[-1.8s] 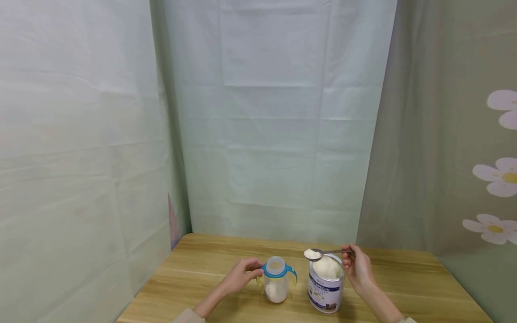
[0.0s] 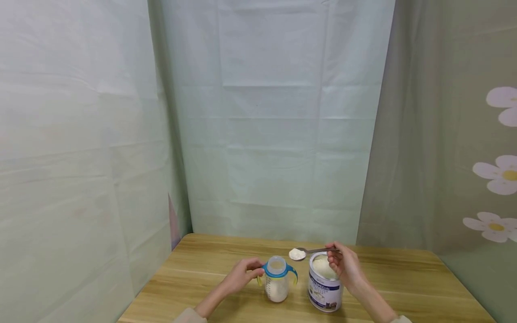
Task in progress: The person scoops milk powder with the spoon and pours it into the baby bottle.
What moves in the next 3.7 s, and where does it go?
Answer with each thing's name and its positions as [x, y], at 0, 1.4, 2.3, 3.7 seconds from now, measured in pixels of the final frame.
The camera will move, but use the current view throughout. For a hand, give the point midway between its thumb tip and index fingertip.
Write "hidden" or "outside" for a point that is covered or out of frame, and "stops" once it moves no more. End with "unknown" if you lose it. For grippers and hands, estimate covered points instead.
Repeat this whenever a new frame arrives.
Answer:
metal spoon: [312, 251] [295, 252] [287, 257] [291, 258]
right hand: [322, 246] [302, 246] [287, 251] [290, 260]

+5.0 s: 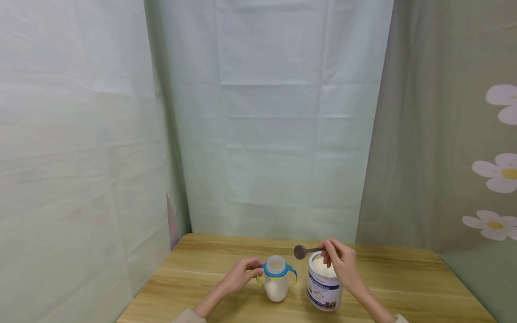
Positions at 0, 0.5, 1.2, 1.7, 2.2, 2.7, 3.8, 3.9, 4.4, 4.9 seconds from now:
metal spoon: [310, 250] [320, 248] [329, 249] [332, 251] [334, 252] [336, 254] [337, 264] [338, 262] stops
right hand: [314, 246] [328, 241] [336, 240] [339, 240] [339, 243] [336, 248] [343, 249] [345, 249] [348, 256] [348, 255]

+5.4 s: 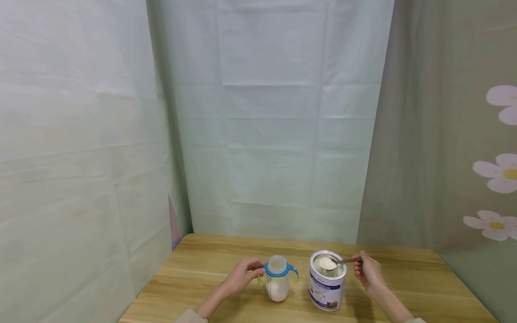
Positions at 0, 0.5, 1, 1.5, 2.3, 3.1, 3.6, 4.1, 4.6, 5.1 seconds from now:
metal spoon: [340, 262] [340, 259] [339, 256] [336, 254] [329, 251] [326, 249] [324, 249] [323, 249] stops
right hand: [350, 256] [350, 255] [348, 252] [346, 250] [339, 245] [335, 245] [333, 245] [332, 245] stops

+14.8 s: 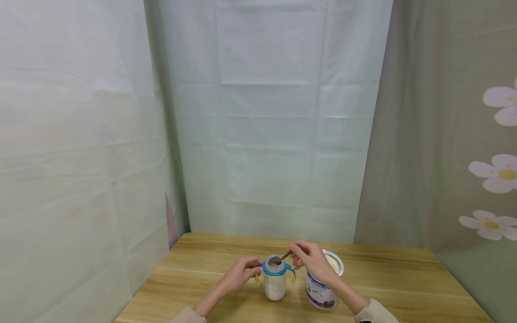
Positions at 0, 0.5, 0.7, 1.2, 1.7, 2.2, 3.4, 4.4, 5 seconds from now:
metal spoon: [284, 257] [285, 255] [286, 254] [288, 252] [290, 251] [292, 249] [300, 248] [307, 248] [311, 249]
right hand: [279, 250] [287, 247] [288, 246] [291, 244] [294, 242] [297, 241] [308, 239] [316, 239] [321, 240]

